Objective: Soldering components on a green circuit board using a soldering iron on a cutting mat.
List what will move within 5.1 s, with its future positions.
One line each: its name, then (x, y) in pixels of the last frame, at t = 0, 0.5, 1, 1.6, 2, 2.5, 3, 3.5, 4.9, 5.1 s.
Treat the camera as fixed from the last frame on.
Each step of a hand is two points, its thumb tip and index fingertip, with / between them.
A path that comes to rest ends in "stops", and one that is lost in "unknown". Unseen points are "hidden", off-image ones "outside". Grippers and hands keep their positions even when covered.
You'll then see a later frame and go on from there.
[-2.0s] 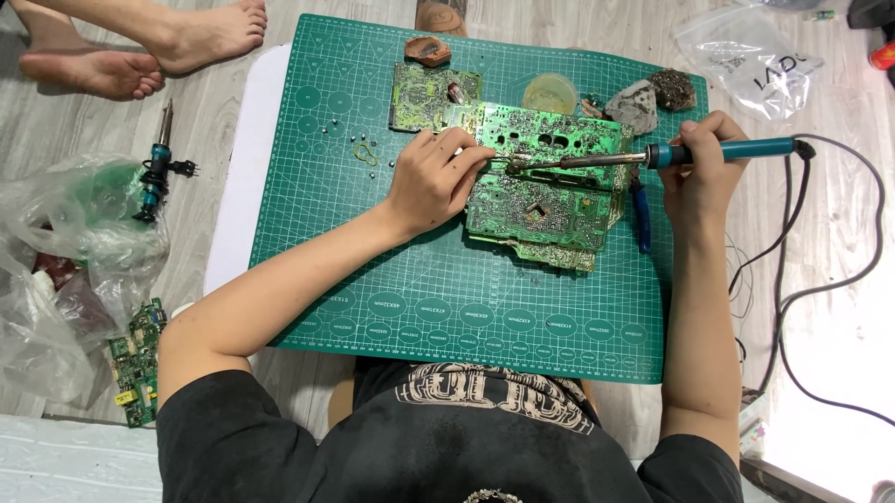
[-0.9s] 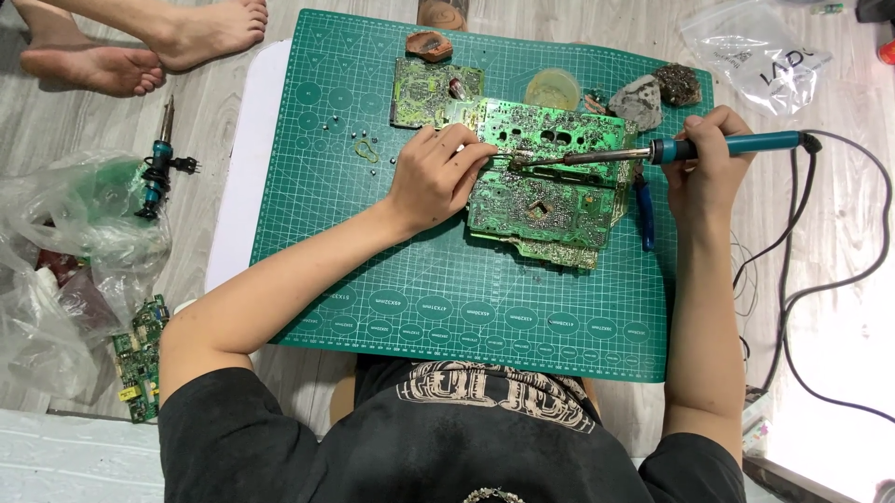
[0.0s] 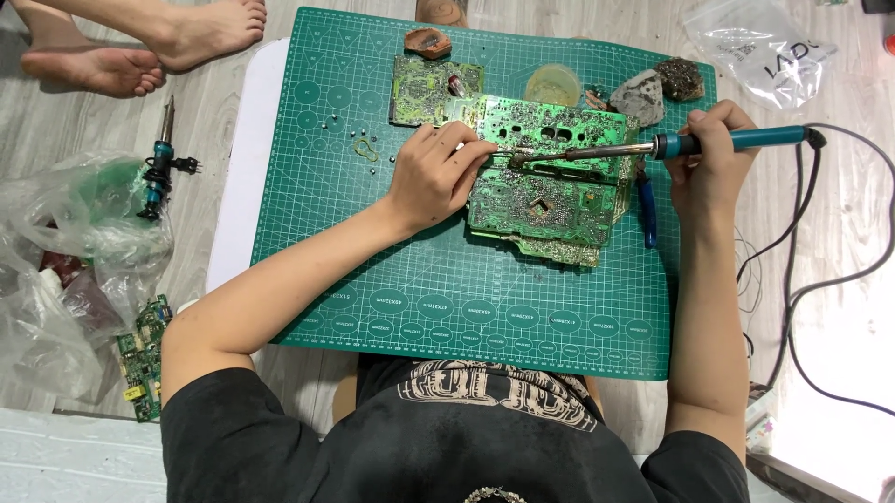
right hand: (698, 114)/(705, 138) (700, 113)/(707, 137) (700, 115)/(706, 136) (704, 116)/(709, 135) (699, 117)/(704, 136) (700, 113)/(706, 135) (699, 114)/(704, 135) (686, 115)/(693, 137) (676, 116)/(685, 134) (674, 112)/(684, 131)

